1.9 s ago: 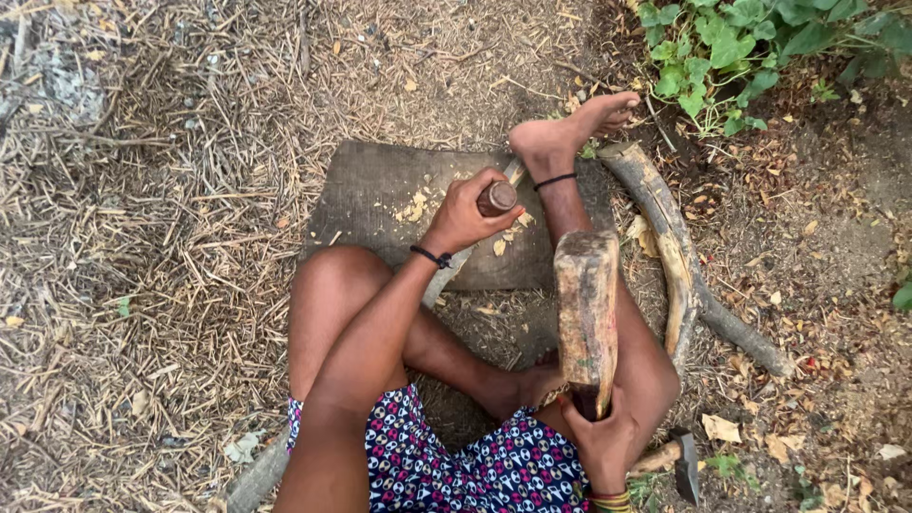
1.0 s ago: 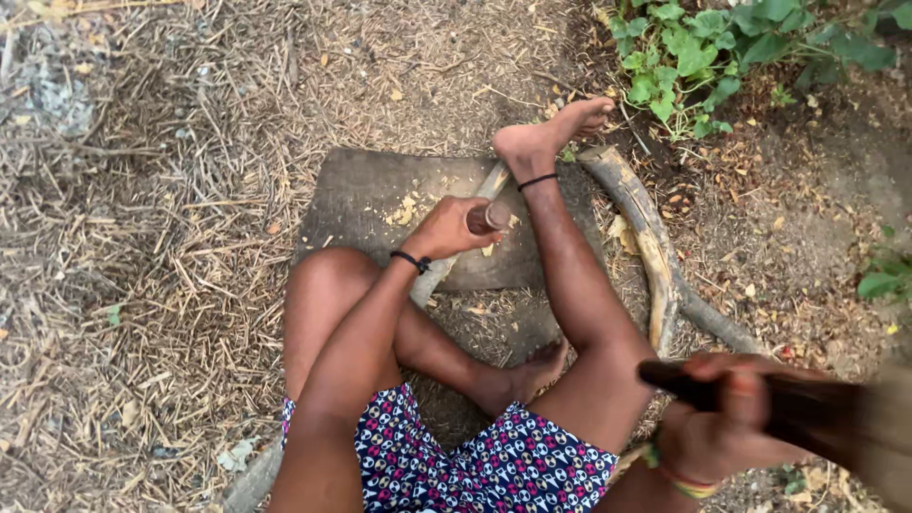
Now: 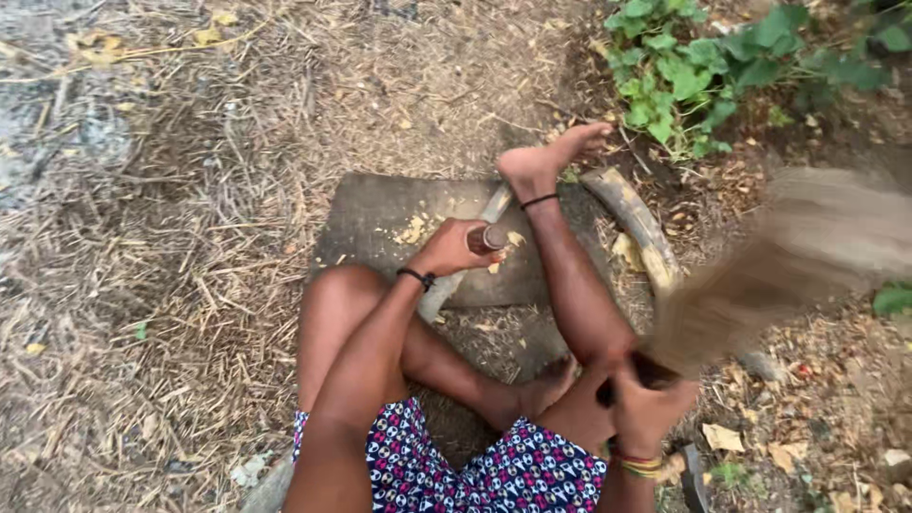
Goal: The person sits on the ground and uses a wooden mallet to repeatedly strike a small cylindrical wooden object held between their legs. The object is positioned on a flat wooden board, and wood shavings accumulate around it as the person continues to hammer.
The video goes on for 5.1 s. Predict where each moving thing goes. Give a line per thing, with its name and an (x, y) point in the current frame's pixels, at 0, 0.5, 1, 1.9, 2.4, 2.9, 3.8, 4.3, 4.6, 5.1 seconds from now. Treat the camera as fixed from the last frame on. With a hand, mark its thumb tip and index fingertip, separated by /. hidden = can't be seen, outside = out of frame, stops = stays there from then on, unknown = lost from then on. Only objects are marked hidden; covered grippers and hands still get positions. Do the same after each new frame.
wooden mallet: (762, 282) (855, 326) (588, 270) (562, 273) (519, 272) (628, 353) (596, 330) (609, 330) (741, 343) (781, 405)
chisel with round wooden handle: (482, 241) (482, 241) (485, 239) (476, 248) (467, 251) (452, 201) (481, 222) (454, 196) (495, 236) (482, 219)
left hand: (501, 260)/(490, 245) (496, 261)/(491, 239) (496, 262)/(493, 240) (484, 271)/(486, 248) (491, 268)/(492, 234) (478, 202)/(465, 191) (503, 234)/(493, 217) (478, 199)/(463, 186) (509, 248)/(502, 225) (498, 227)/(486, 213)
right hand: (615, 350)/(640, 349) (683, 298)/(728, 288) (567, 354)/(599, 340) (549, 351)/(586, 330) (537, 353)/(567, 336) (587, 424)/(605, 422) (564, 404)/(579, 402) (569, 407)/(584, 403) (619, 400)/(635, 410) (819, 433)/(825, 407)

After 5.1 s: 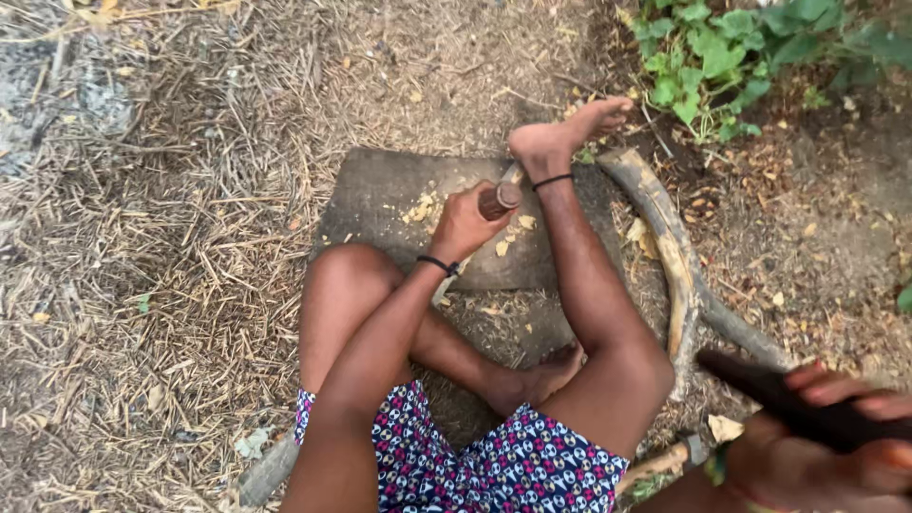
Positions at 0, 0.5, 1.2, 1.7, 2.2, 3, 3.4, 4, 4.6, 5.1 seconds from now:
wooden mallet: (812, 409) (596, 216) (817, 362) (860, 303) (635, 263) (549, 210) (801, 303) (875, 306) (771, 311) (651, 300)
left hand: (511, 211)/(499, 196) (510, 213)/(501, 187) (510, 230)/(503, 206) (506, 229)/(501, 207) (504, 233)/(498, 212) (503, 230)/(502, 211) (505, 237)/(500, 217) stops
right hand: (855, 442)/(861, 413) (608, 302)/(625, 284) (638, 227)/(674, 223) (566, 143)/(610, 139) (582, 327)/(622, 322) (560, 256)/(605, 226) (612, 266)/(658, 262) (569, 108)/(612, 109) (629, 336)/(675, 313) (628, 107)/(621, 123)

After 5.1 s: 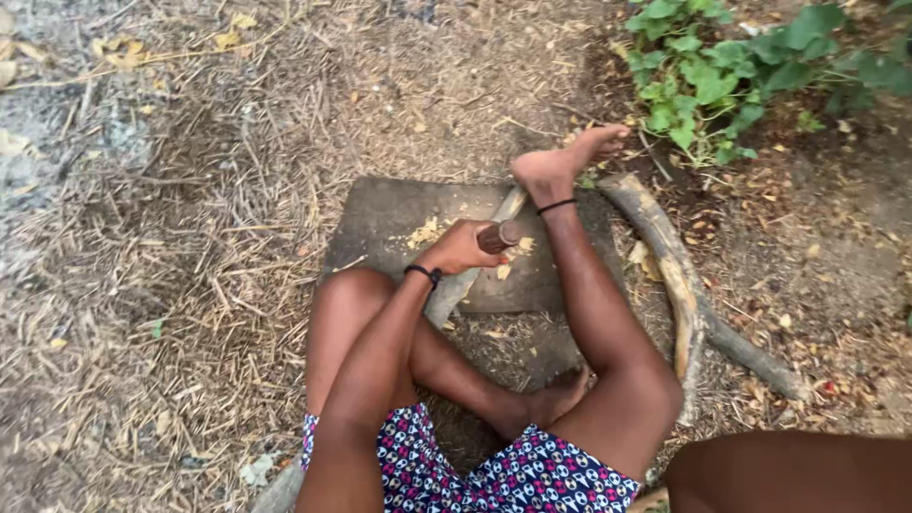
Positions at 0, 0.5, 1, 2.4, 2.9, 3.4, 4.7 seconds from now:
wooden mallet: (648, 317) (560, 311) (664, 389) (672, 388) (652, 393) (829, 422) (813, 355)
chisel with round wooden handle: (493, 238) (485, 251) (459, 210) (494, 223) (487, 217) (502, 232) (499, 240)
left hand: (502, 262)/(501, 243) (499, 268)/(496, 251) (480, 216)/(468, 205) (513, 244)/(498, 216) (504, 241)/(494, 223) (515, 253)/(506, 233) (507, 264)/(506, 242)
right hand: (620, 135)/(615, 150) (564, 389)/(580, 359) (626, 460)/(647, 455) (628, 448)/(631, 454) (638, 460)/(657, 460) (715, 422)/(729, 430) (751, 303)/(769, 305)

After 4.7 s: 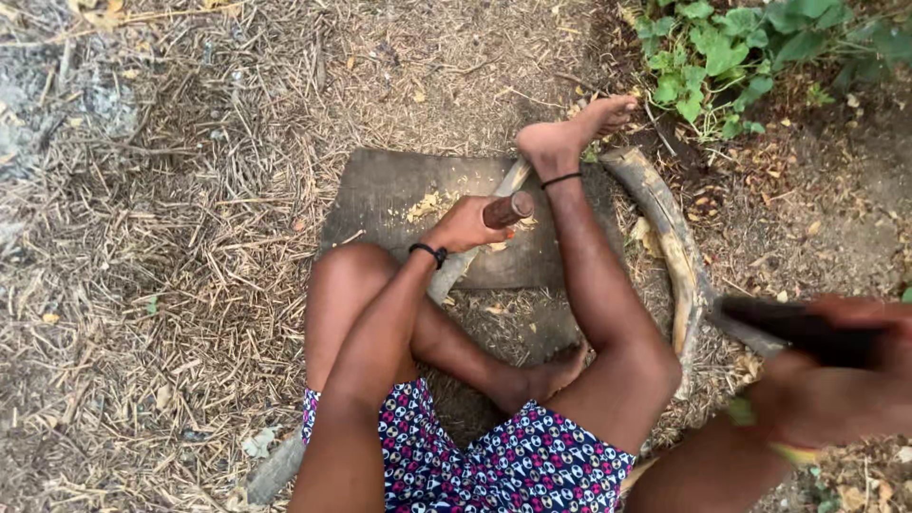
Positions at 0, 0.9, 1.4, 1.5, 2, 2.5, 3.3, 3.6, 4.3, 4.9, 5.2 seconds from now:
wooden mallet: (826, 335) (691, 296) (729, 370) (721, 368) (727, 368) (725, 365) (720, 369) (793, 368) (885, 320) (842, 293) outside
chisel with round wooden handle: (502, 212) (474, 191) (506, 199) (504, 199) (496, 186) (508, 207) (519, 210) (507, 205) (508, 205) (511, 208) (512, 212)
left hand: (509, 238)/(509, 215) (493, 215)/(489, 195) (525, 222)/(508, 183) (526, 216)/(510, 184) (526, 207)/(503, 165) (531, 230)/(512, 198) (533, 239)/(528, 214) (520, 235)/(519, 209) (519, 233)/(519, 208) (520, 237)/(524, 212) (521, 242)/(521, 221)
right hand: (766, 281)/(783, 283) (620, 369)/(647, 355) (652, 409)/(649, 410) (651, 409)/(649, 410) (658, 410)/(656, 410) (657, 406)/(655, 407) (613, 78)/(621, 109) (634, 106)/(631, 130) (618, 133)/(613, 137) (636, 129)/(640, 139) (639, 104)/(623, 123)

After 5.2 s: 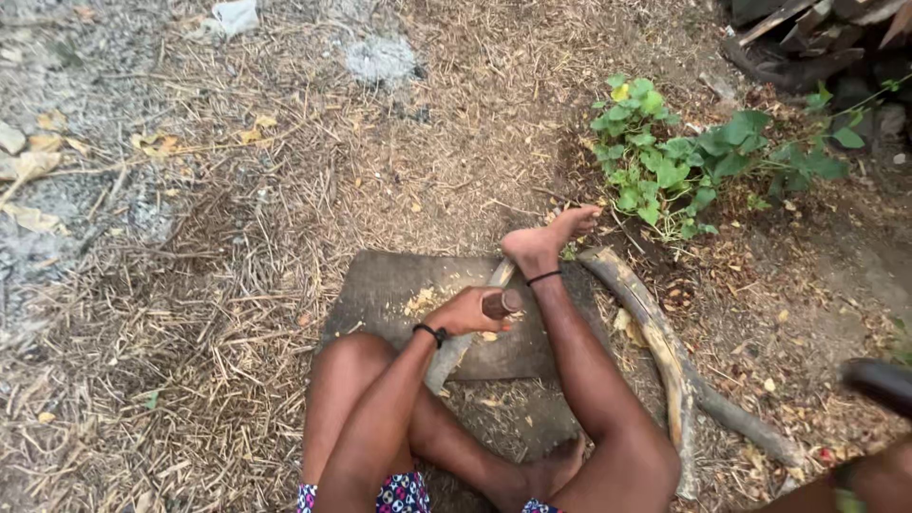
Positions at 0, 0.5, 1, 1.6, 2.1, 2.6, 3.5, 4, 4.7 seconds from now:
wooden mallet: (881, 385) (555, 353) (798, 456) (547, 331) (648, 422) (604, 403) (608, 400) (625, 407) (825, 484)
chisel with round wooden handle: (497, 305) (497, 313) (499, 306) (495, 318) (426, 249) (484, 292) (488, 287) (503, 302) (517, 310)
left hand: (508, 332)/(506, 312) (504, 334)/(509, 311) (508, 328)/(503, 309) (505, 339)/(507, 316) (452, 254)/(437, 240) (503, 306)/(498, 291) (508, 318)/(515, 292) (515, 326)/(511, 308) (522, 330)/(517, 302)
right hand: (597, 212)/(588, 227) (563, 432)/(588, 394) (609, 222)/(614, 230) (563, 411)/(591, 390) (608, 498)/(624, 492) (582, 486)/(594, 476) (582, 489)/(606, 447) (589, 484)/(606, 479) (574, 189)/(577, 209)

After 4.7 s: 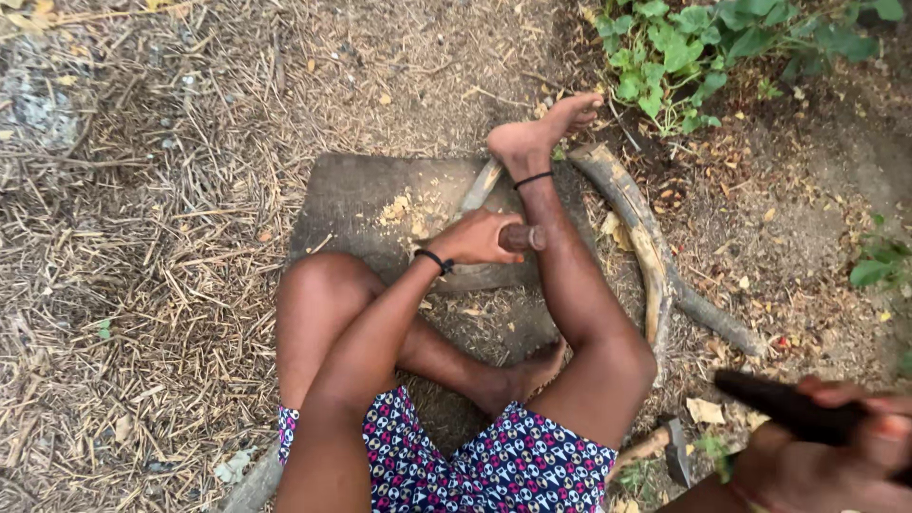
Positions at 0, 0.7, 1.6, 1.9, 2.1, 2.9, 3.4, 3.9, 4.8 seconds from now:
wooden mallet: (812, 413) (732, 207) (595, 239) (559, 248) (587, 294) (631, 245) (592, 319) (613, 335) (604, 331)
chisel with round wooden handle: (516, 238) (505, 218) (500, 228) (496, 227) (502, 238) (500, 237) (496, 220) (419, 178) (479, 217)
left hand: (520, 260)/(516, 230) (512, 244)/(503, 225) (511, 253)/(503, 230) (508, 253)/(507, 228) (508, 261)/(506, 242) (508, 261)/(509, 242) (511, 243)/(509, 225) (455, 185)/(440, 180) (498, 236)/(492, 221)
right hand: (589, 98)/(588, 123) (568, 224)/(602, 211) (599, 107)/(596, 127) (572, 339)/(600, 306) (572, 368)/(597, 348) (572, 242)/(604, 232) (573, 396)/(591, 381) (581, 412)/(591, 406) (575, 404)/(585, 399)

